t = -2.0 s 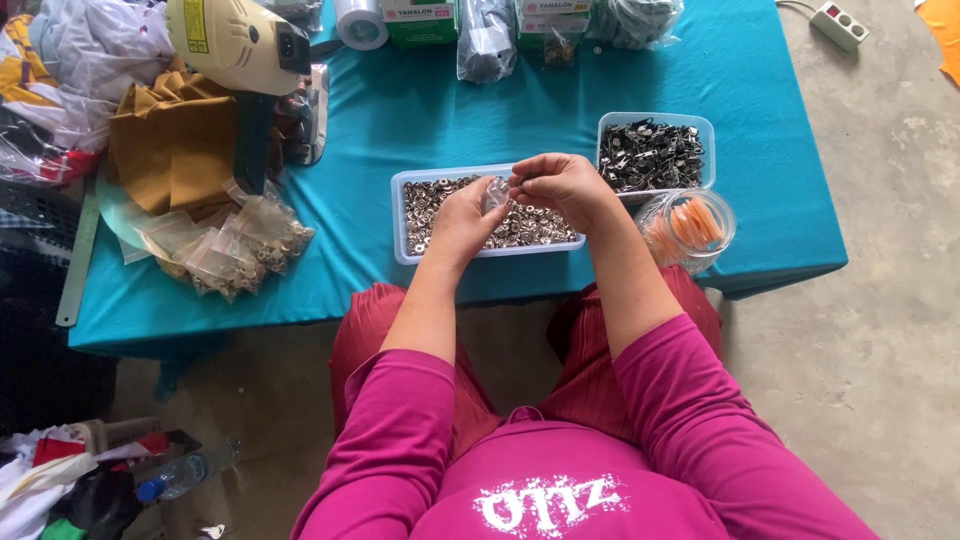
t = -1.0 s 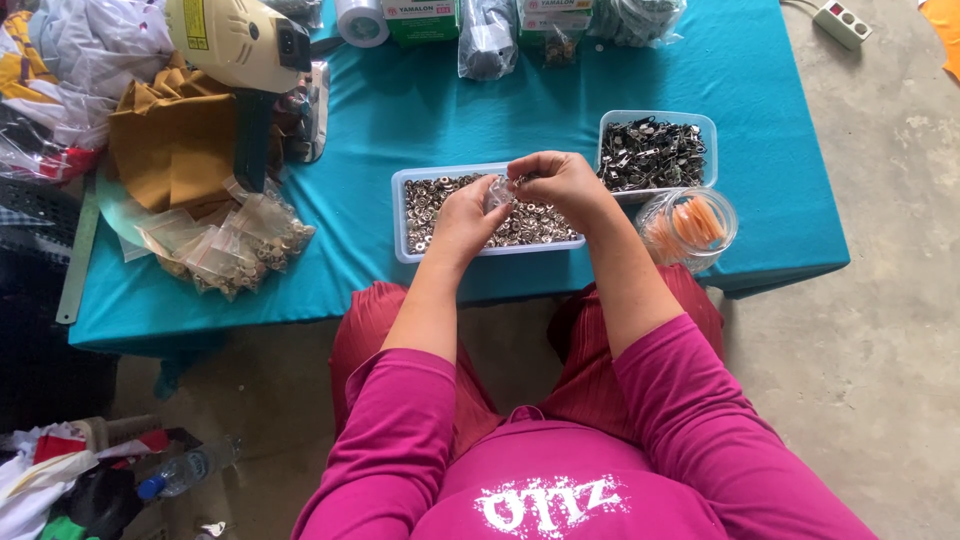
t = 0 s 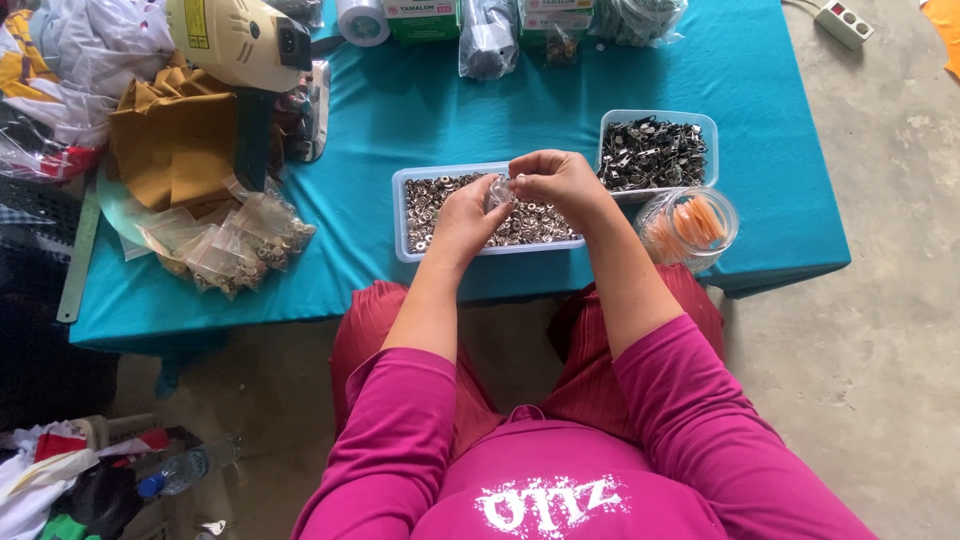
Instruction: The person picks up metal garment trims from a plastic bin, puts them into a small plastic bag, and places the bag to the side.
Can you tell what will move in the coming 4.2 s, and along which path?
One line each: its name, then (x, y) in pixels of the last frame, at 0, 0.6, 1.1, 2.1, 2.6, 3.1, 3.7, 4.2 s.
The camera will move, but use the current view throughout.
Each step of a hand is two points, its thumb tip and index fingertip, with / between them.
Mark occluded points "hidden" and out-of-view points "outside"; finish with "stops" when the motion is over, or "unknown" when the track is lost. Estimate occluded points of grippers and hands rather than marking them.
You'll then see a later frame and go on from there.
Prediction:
left hand: (509, 205)/(502, 182) (509, 206)/(502, 180) (508, 206)/(501, 180) (510, 207)/(503, 181) (511, 208)/(503, 181) (512, 207)/(504, 180) (512, 201)/(502, 168) (523, 216)/(509, 162)
right hand: (515, 186)/(511, 165) (517, 187)/(510, 164) (514, 185)/(509, 162) (515, 185)/(506, 167) (517, 188)/(505, 171) (523, 181)/(503, 168) (523, 167)/(511, 150) (521, 165)/(525, 170)

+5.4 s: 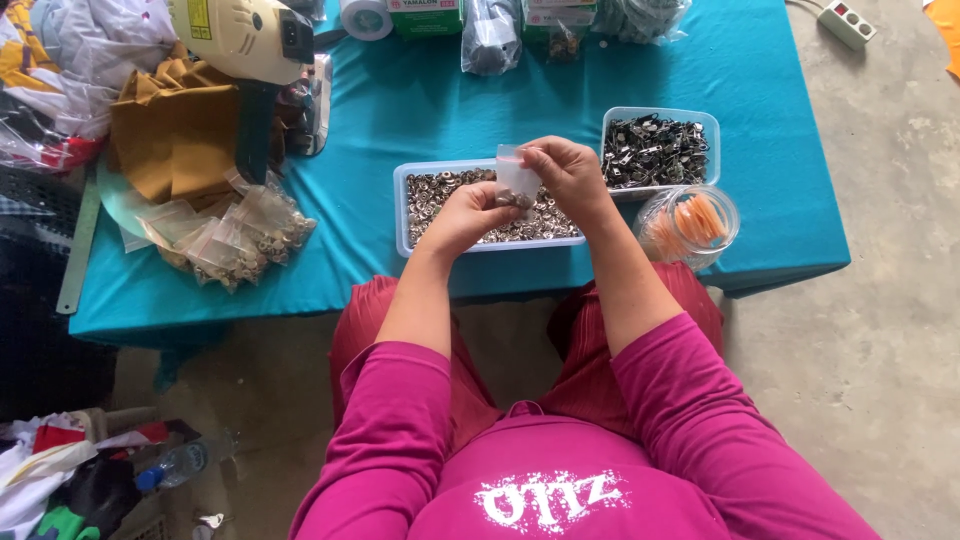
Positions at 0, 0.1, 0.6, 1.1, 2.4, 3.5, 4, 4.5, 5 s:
small clear plastic bag: (516, 177) (513, 180) (443, 167) (272, 223) (279, 231) stops
left hand: (531, 214)/(526, 204) (525, 213)/(521, 199) (451, 166)/(457, 166) (276, 232)/(277, 228) (445, 180)/(406, 148) (538, 215)/(510, 151) (512, 177)/(513, 185) (499, 193)/(497, 199) (492, 194)/(487, 200)
right hand: (520, 152)/(518, 161) (516, 156)/(514, 168) (522, 155)/(517, 148) (522, 162)/(518, 156) (708, 208)/(709, 207) (519, 184)/(523, 185) (503, 187)/(521, 187) (511, 184)/(519, 191) (510, 206)/(498, 202)

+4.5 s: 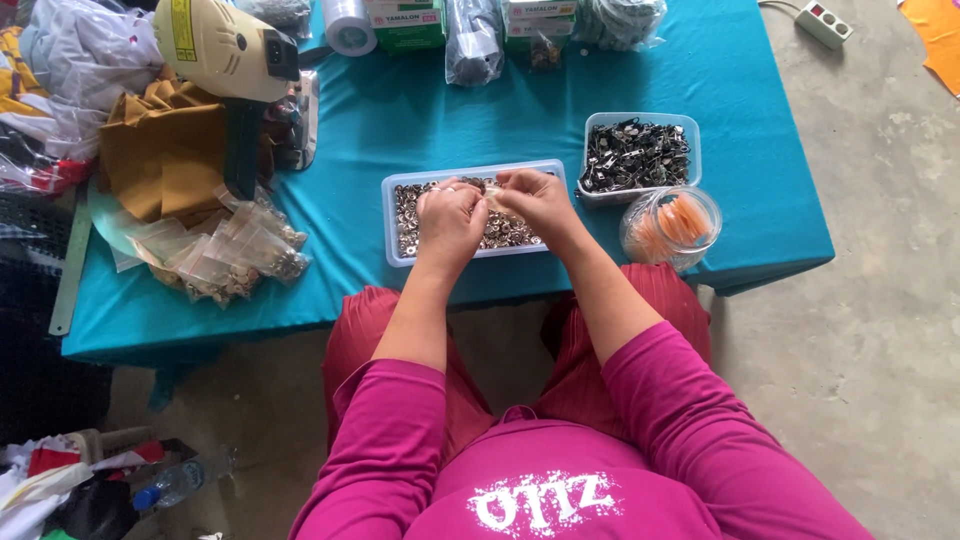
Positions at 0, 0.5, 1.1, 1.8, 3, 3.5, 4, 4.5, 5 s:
small clear plastic bag: (492, 197) (484, 199) (484, 208) (487, 222) (434, 175) (440, 180) (467, 193) (482, 200) (483, 199)
left hand: (486, 203)/(485, 209) (479, 204)/(474, 210) (502, 231)/(492, 187) (505, 226)/(498, 186) (452, 180)/(423, 148) (457, 186)/(435, 154) (479, 202)/(466, 169) (489, 215)/(482, 182) (490, 214)/(483, 180)
right hand: (497, 194)/(505, 200) (497, 215)/(485, 211) (499, 214)/(489, 214) (489, 201)/(481, 211) (512, 200)/(501, 187) (519, 182)/(506, 178) (512, 175)/(507, 163) (505, 174)/(499, 166) (503, 181)/(497, 168)

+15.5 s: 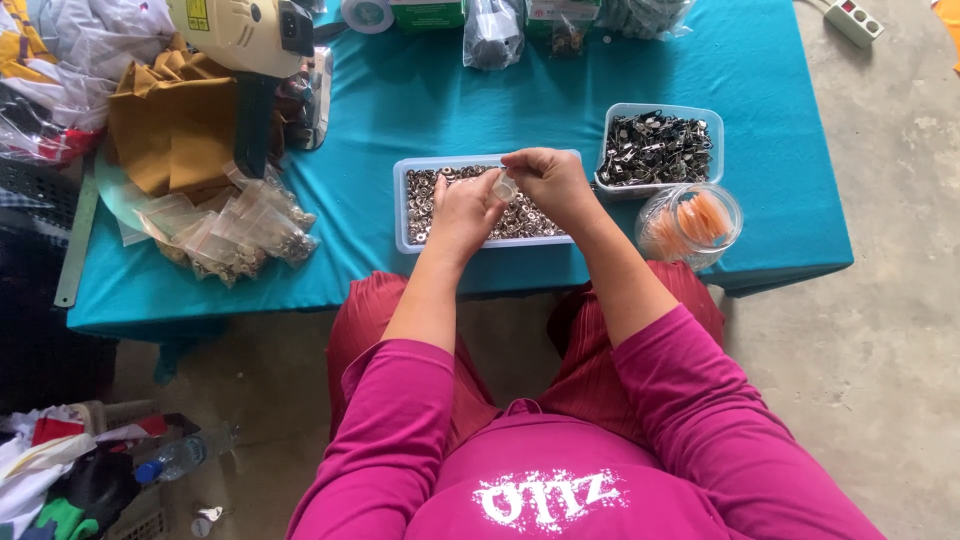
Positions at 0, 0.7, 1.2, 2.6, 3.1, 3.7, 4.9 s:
small clear plastic bag: (504, 187) (491, 180) (484, 173) (507, 189) stops
left hand: (506, 204)/(502, 173) (499, 190)/(490, 165) (491, 189)/(481, 161) (509, 204)/(505, 172) stops
right hand: (517, 175)/(503, 158) (508, 224)/(495, 180) (527, 192)/(514, 189) (526, 179)/(519, 162) (528, 180)/(520, 158) (520, 185)/(514, 160) (523, 182)/(513, 162)

